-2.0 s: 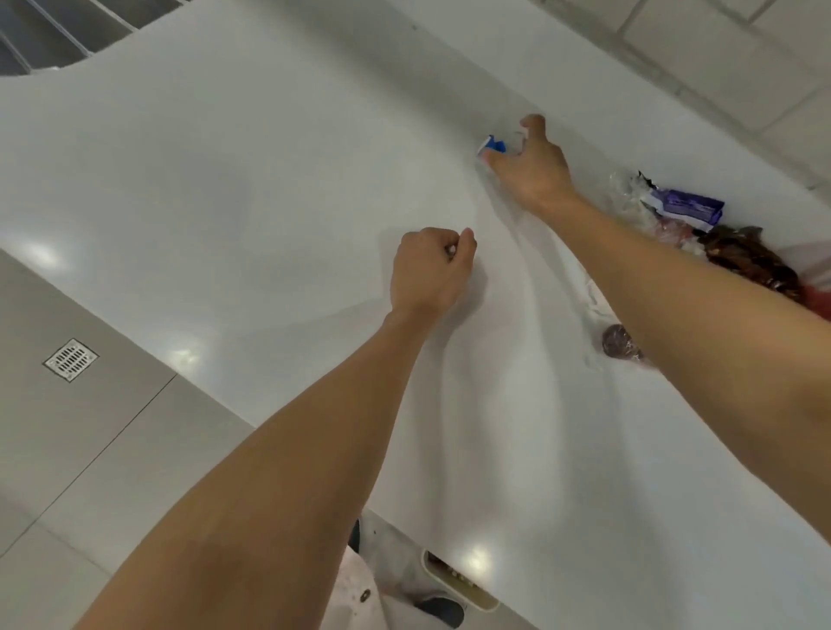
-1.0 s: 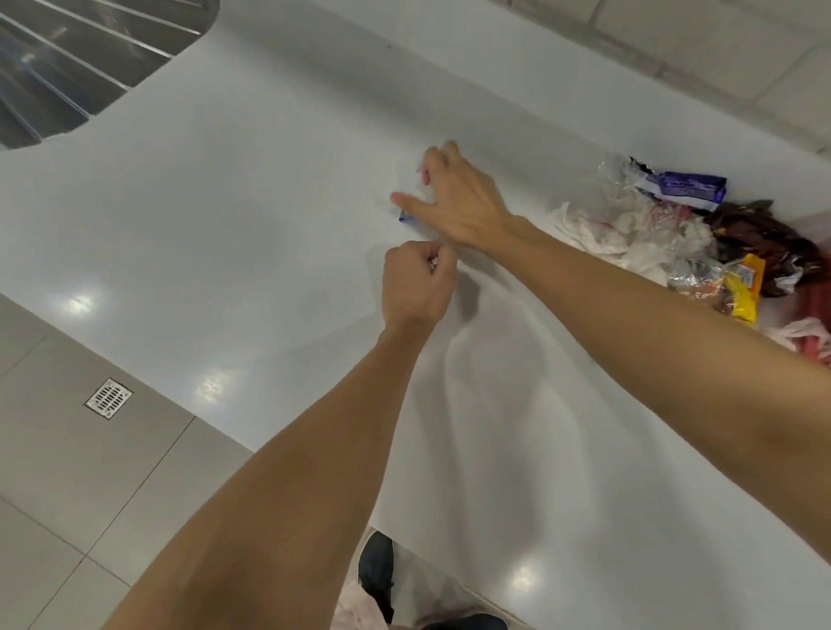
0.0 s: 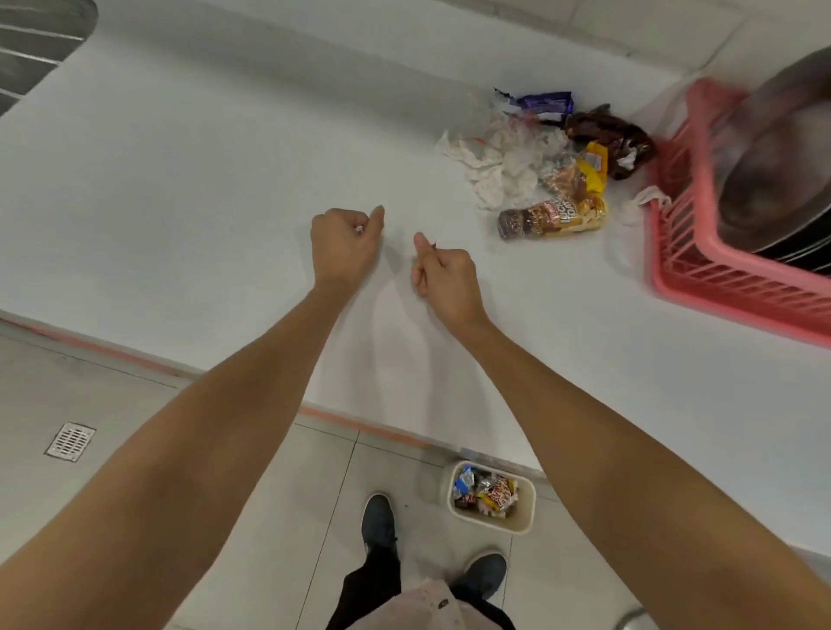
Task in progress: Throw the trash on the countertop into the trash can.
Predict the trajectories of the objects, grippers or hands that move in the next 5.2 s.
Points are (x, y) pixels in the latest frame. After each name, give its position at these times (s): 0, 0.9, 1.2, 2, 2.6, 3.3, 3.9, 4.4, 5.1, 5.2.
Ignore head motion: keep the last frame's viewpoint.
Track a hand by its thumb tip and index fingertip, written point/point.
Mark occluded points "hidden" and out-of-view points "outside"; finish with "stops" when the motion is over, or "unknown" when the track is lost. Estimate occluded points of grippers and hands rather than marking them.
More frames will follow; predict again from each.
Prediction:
small blue candy wrapper: (432, 247) (635, 599) (634, 617) hidden hidden hidden hidden hidden hidden hidden
small crumpled white scrap: (360, 230) (546, 569) (557, 576) (486, 503) hidden hidden hidden hidden hidden hidden
left hand: (378, 210)/(355, 244) (563, 549)/(552, 599) (548, 586)/(572, 595) (483, 511)/(488, 505) (485, 527)/(488, 512) outside outside (660, 494)/(694, 490) (570, 238)/(563, 222) (574, 228)/(564, 207)
right hand: (419, 238)/(418, 287) (632, 563)/(634, 606) (628, 594)/(618, 594) (522, 523)/(523, 516) (540, 527)/(532, 519) outside outside (783, 547)/(758, 515) (583, 309)/(610, 285) (572, 311)/(603, 280)

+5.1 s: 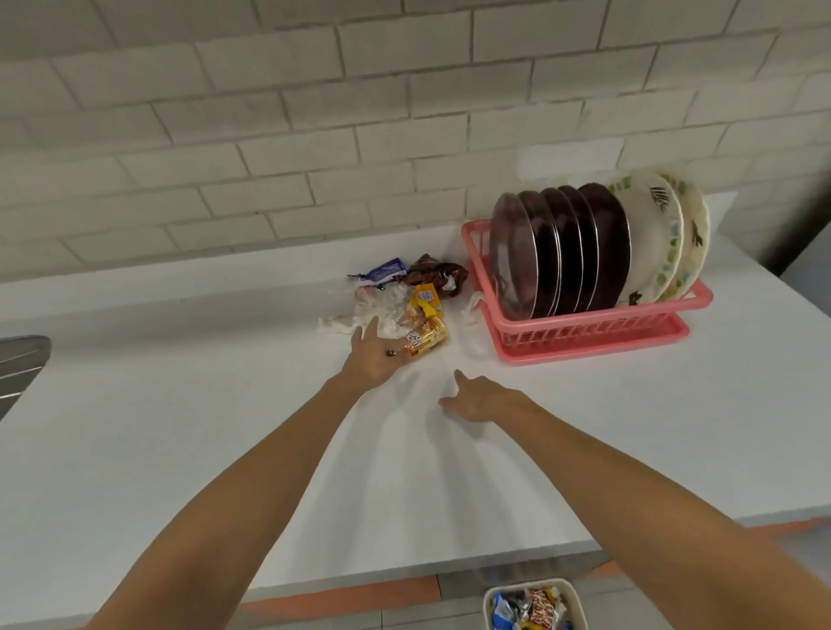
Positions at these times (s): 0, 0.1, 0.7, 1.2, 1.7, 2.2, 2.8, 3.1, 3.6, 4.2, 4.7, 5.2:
clear plastic wrapper with pink print: (379, 303) (379, 303) (387, 302) (399, 346) (409, 349) (432, 339) (414, 353) (442, 339) (467, 355) hidden hidden (488, 367)
brown Lucky Day coffee bottle: (421, 340) (421, 340) (421, 340) (421, 340) (421, 340) (421, 340) (421, 340) (421, 340) (422, 334) (416, 345) (423, 343) (418, 358)
left hand: (409, 352)/(406, 342) (413, 343)/(406, 330) (372, 312)/(376, 297) (381, 321)/(382, 298) (404, 337)/(415, 338) (410, 342)/(422, 324) (410, 360)/(425, 357) (427, 360)/(443, 346) (405, 356)/(411, 348) (378, 348)/(380, 336) (430, 373)/(408, 348) (407, 360)/(394, 336)
right hand: (441, 395)/(461, 367) (438, 399)/(457, 366) (442, 344)/(441, 331) (386, 297)/(381, 295) (395, 306)/(387, 301) (412, 297)/(415, 296) (381, 339)/(390, 345) (412, 320)/(403, 311) (435, 341)/(469, 362) (445, 349)/(476, 374) (460, 339)/(484, 372) (466, 361)/(492, 373)

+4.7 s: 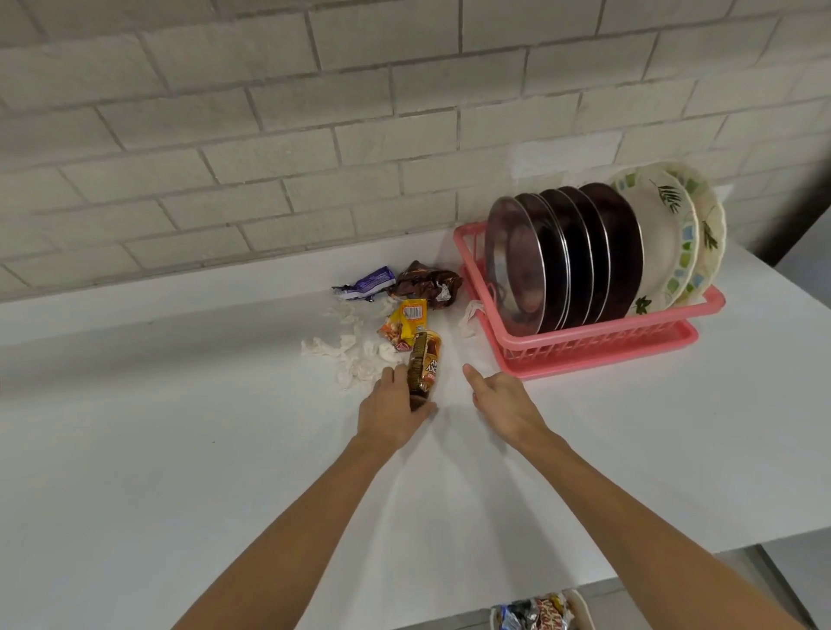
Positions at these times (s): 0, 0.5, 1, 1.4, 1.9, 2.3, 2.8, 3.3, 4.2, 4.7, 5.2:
clear plastic wrapper with pink print: hidden (490, 392) (457, 375) (450, 369) (455, 412) (596, 615) outside outside outside outside outside
brown Lucky Day coffee bottle: (423, 366) (420, 388) (387, 408) (393, 407) (402, 448) (491, 616) outside outside outside outside outside
small cream trash can: (540, 613) (540, 613) (540, 613) (540, 613) (540, 613) (540, 613) (540, 613) (540, 613) (540, 613) (540, 613) outside
left hand: (434, 401)/(407, 373) (409, 391)/(392, 365) (382, 364)/(383, 348) (376, 351)/(392, 340) (402, 367)/(416, 375) (480, 490)/(488, 494) outside outside outside/(531, 609) outside/(547, 621) outside/(506, 626)
right hand: (466, 364)/(496, 402) (474, 389)/(506, 404) (439, 365)/(465, 393) (435, 351)/(458, 387) (438, 379)/(471, 418) (559, 514)/(552, 550) outside outside outside/(576, 626) outside/(567, 626) outside/(554, 616)

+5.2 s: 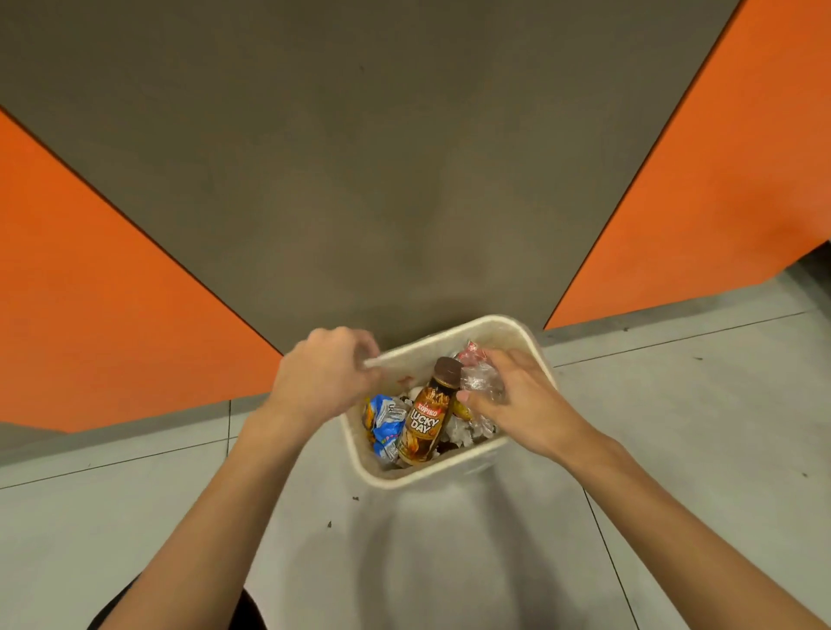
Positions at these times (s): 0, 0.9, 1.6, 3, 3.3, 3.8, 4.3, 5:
clear plastic wrapper with pink print: (478, 377) (484, 353) (497, 372) (525, 397) stops
small cream trash can: (448, 403) (480, 369) stops
left hand: (384, 368)/(374, 356) (376, 363)/(394, 349) (456, 357)/(466, 331) (531, 394)/(495, 398) (492, 350)/(501, 355) (503, 347)/(518, 355) unknown
right hand: (457, 391)/(474, 340) (476, 391)/(458, 358) (499, 380)/(481, 366) (557, 363)/(540, 357) (554, 350)/(537, 349) (555, 345)/(545, 365) unknown

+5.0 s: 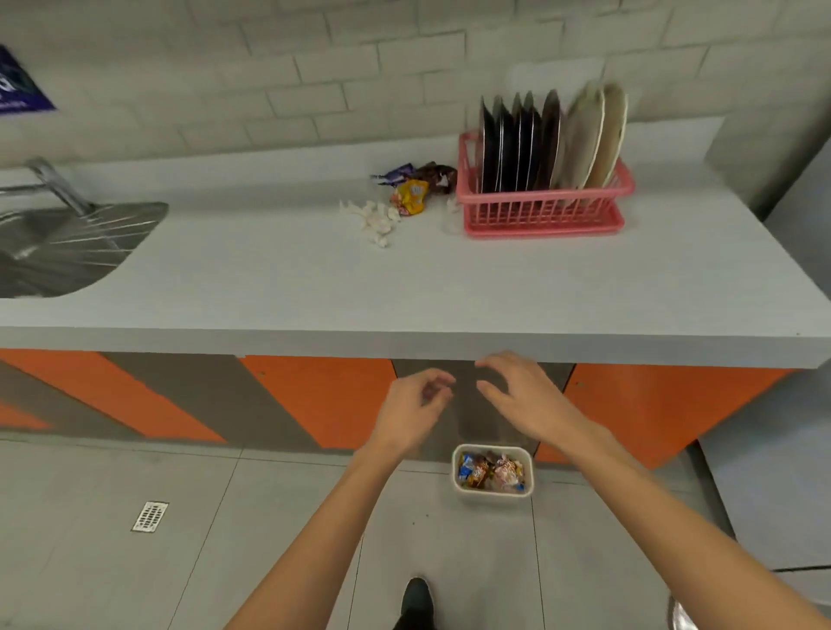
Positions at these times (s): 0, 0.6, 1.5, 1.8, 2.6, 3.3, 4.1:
crumpled white tissue: (378, 236) (378, 236) (378, 236) (392, 260) (408, 252) (416, 257) (405, 260)
crumpled white tissue: (375, 221) (375, 221) (375, 221) (375, 221) (375, 221) (369, 240) (371, 275)
left hand: (447, 391)/(457, 383) (385, 284)/(382, 269) (372, 252)/(380, 237) (379, 264)/(382, 254) (370, 237)/(373, 235) (359, 230)/(362, 221) (363, 242)/(370, 252)
right hand: (478, 380)/(474, 359) (413, 277)/(421, 271) (400, 271)/(411, 252) (398, 265)/(407, 245) (401, 240)/(406, 245) (418, 254)/(411, 250) (390, 246)/(396, 267)

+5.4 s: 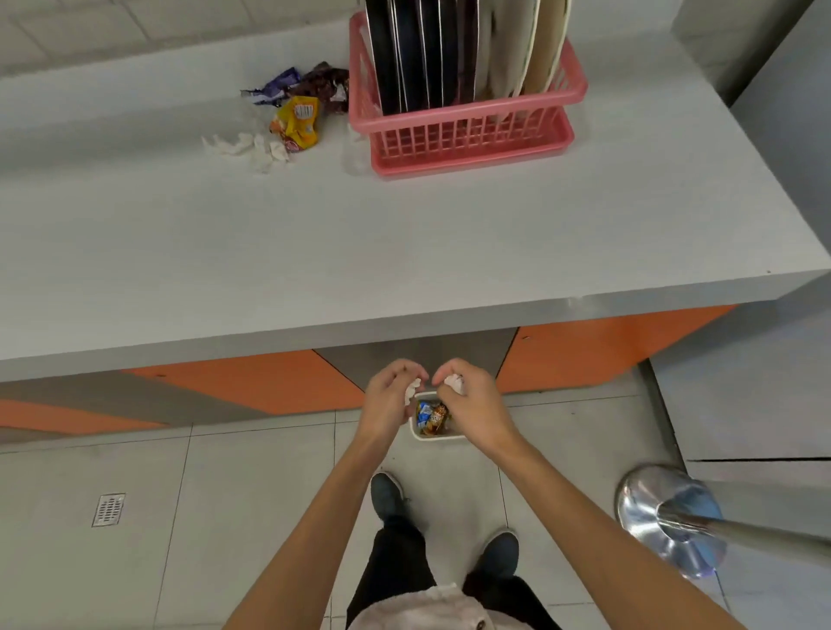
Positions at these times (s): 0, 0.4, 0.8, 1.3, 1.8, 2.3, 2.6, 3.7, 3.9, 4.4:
crumpled white tissue: (453, 383) (485, 468) (477, 459) (481, 435) (469, 411) stops
crumpled white tissue: (413, 390) (415, 440) (429, 422) (431, 408) (434, 428) hidden hidden (417, 440) (417, 440) hidden
left hand: (413, 375)/(428, 382) (426, 436)/(430, 435) (435, 425)/(433, 421) (440, 410)/(431, 399) (427, 420)/(435, 417) (436, 425)/(442, 421) (444, 439)/(452, 431) (342, 387)/(335, 353) (299, 319)/(298, 296) (281, 272)/(289, 236)
right hand: (440, 387)/(432, 385) (479, 459)/(474, 457) (473, 446)/(472, 444) (475, 425)/(478, 424) (470, 399)/(482, 402) (480, 424)/(475, 426) (476, 433)/(471, 437) (412, 373)/(405, 355) (376, 299)/(374, 283) (318, 227)/(328, 180)

